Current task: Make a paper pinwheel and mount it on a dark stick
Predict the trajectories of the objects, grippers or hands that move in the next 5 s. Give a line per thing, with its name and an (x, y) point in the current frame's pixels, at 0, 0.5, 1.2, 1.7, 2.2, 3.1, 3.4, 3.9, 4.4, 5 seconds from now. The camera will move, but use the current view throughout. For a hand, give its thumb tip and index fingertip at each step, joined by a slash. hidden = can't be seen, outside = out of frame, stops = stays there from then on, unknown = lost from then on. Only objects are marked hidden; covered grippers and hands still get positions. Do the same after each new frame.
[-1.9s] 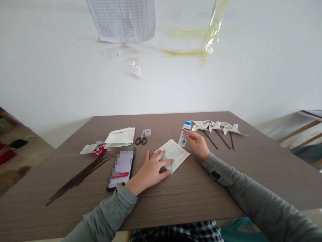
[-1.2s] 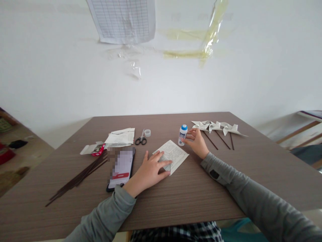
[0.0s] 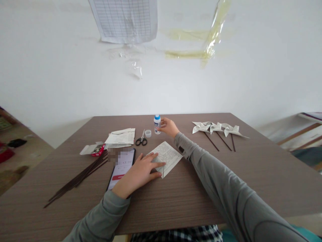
right hand: (156, 131)/(158, 124) (154, 133)/(156, 127) (158, 132)/(158, 121) (173, 155)/(171, 152) (170, 170)/(174, 168) (170, 169)/(171, 163) (173, 165)/(171, 164) (170, 164)/(170, 168) (172, 159)/(173, 164) (173, 159)/(169, 157)

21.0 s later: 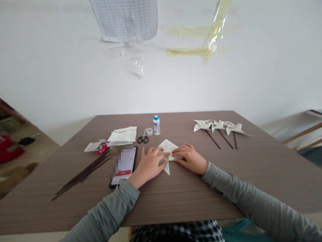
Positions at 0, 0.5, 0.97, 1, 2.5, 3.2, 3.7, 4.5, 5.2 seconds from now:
left hand: (164, 161)/(170, 156) (164, 161)/(169, 156) (164, 162)/(169, 156) (164, 162)/(169, 156) (156, 154)/(164, 147) (163, 162)/(167, 156) (162, 162)/(166, 155) (161, 162)/(163, 154) (161, 163)/(165, 156)

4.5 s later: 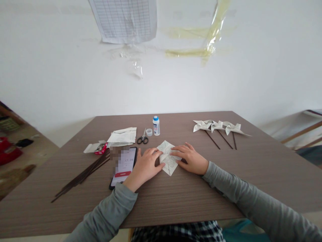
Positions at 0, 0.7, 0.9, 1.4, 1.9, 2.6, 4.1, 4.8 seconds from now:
white glue bottle with blue cap: (156, 126) (156, 126) (156, 126) (156, 126) (156, 126) (156, 126) (167, 123) (178, 135)
right hand: (176, 161)/(168, 156) (172, 160)/(165, 156) (172, 160)/(165, 156) (173, 160)/(165, 156) (173, 160)/(167, 156) (174, 150)/(170, 148) (162, 125)/(168, 117) (174, 137)/(186, 133)

